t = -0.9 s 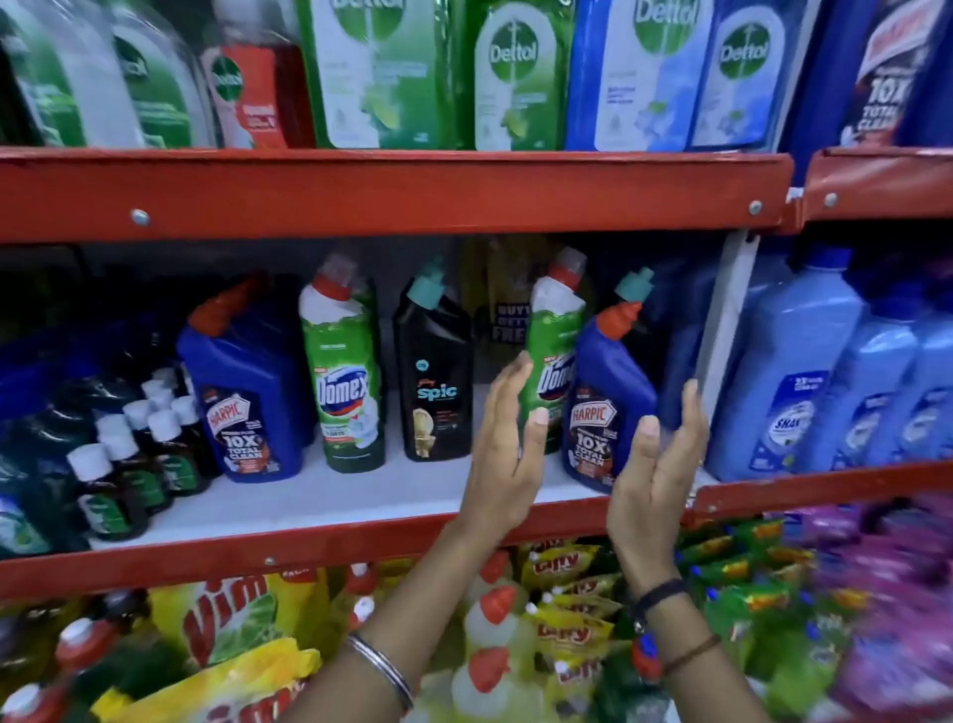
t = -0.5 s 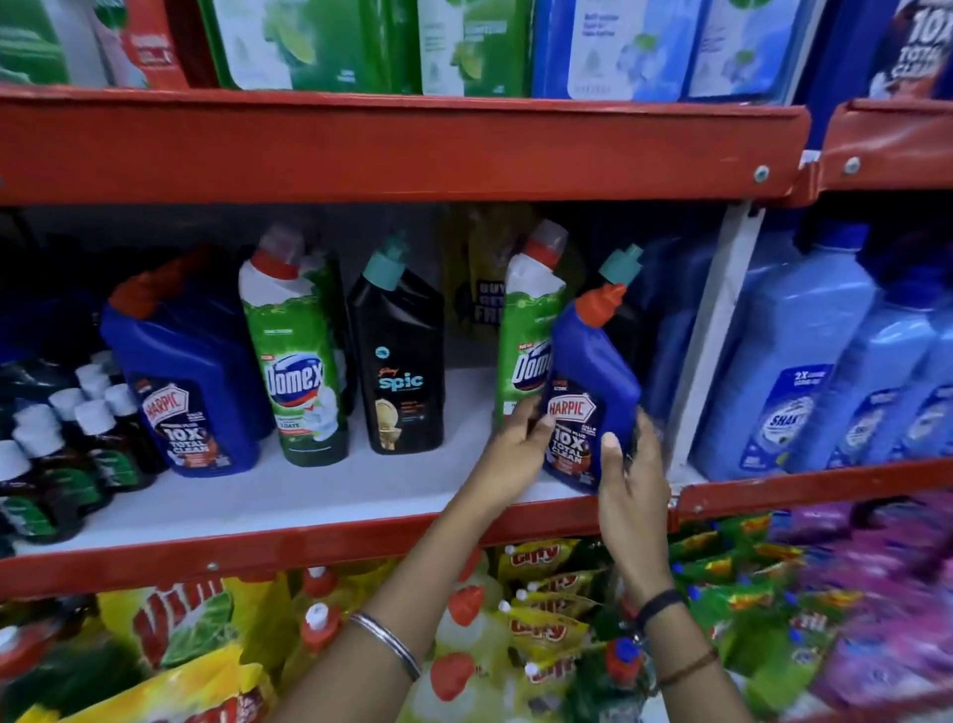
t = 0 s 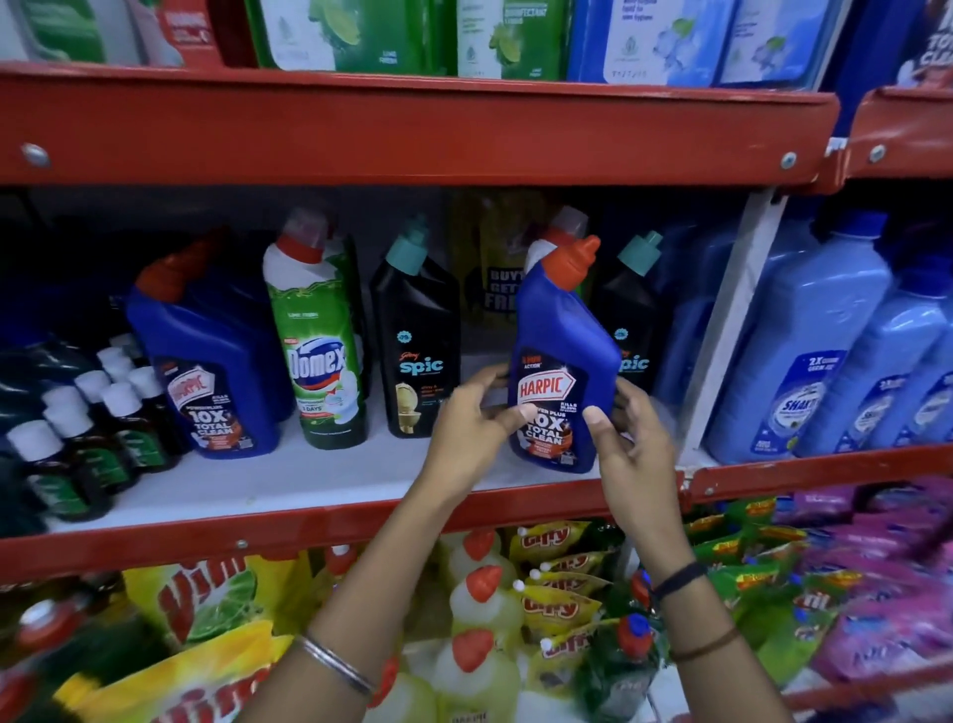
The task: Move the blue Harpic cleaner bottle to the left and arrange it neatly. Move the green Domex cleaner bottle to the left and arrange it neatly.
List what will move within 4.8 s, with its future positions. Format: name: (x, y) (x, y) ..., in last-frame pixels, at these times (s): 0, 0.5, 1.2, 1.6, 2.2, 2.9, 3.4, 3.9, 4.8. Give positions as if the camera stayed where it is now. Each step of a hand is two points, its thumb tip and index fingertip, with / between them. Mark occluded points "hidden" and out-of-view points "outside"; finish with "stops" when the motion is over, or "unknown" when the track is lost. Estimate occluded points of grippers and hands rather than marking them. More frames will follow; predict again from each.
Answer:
blue Harpic cleaner bottle: (563, 365) (303, 373) (176, 396) (170, 399) stops
green Domex cleaner bottle: (542, 265) (542, 265) (542, 265) (542, 265) (542, 265) (542, 325) (490, 338) (351, 358) (295, 366)
left hand: (537, 405)/(526, 367) (275, 426)/(260, 380) (150, 446)/(135, 404) (155, 464)/(112, 419) (469, 388)/(481, 369) (510, 337)/(516, 319) (422, 368)/(460, 330) (289, 388)/(307, 362) (268, 430)/(249, 372)
right hand: (591, 407)/(596, 374) (338, 415)/(347, 378) (203, 431)/(215, 393) (229, 440)/(234, 405) (558, 377)/(551, 361) (580, 350)/(552, 339) (521, 384)/(522, 337) (380, 412)/(385, 367) (352, 423)/(368, 385)

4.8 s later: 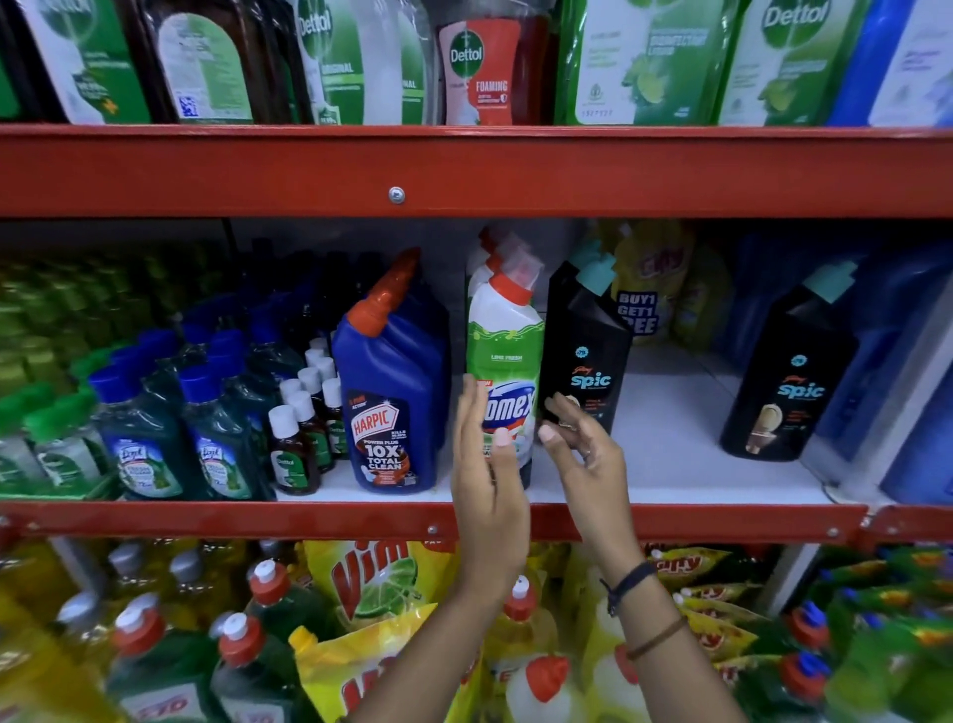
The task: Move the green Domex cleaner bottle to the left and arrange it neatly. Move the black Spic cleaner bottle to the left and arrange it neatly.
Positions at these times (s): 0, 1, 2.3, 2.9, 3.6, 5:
black Spic cleaner bottle: (792, 370) (783, 369) (609, 387) (601, 391) stops
left hand: (505, 426)/(489, 375) (760, 399)/(746, 383) (587, 419)/(573, 395) (566, 468)/(554, 394) (496, 443)/(485, 400) (358, 438)/(349, 395)
right hand: (543, 428)/(550, 394) (808, 410)/(819, 377) (638, 424)/(637, 397) (663, 428)/(641, 407) (574, 461)/(556, 418) (436, 456)/(447, 422)

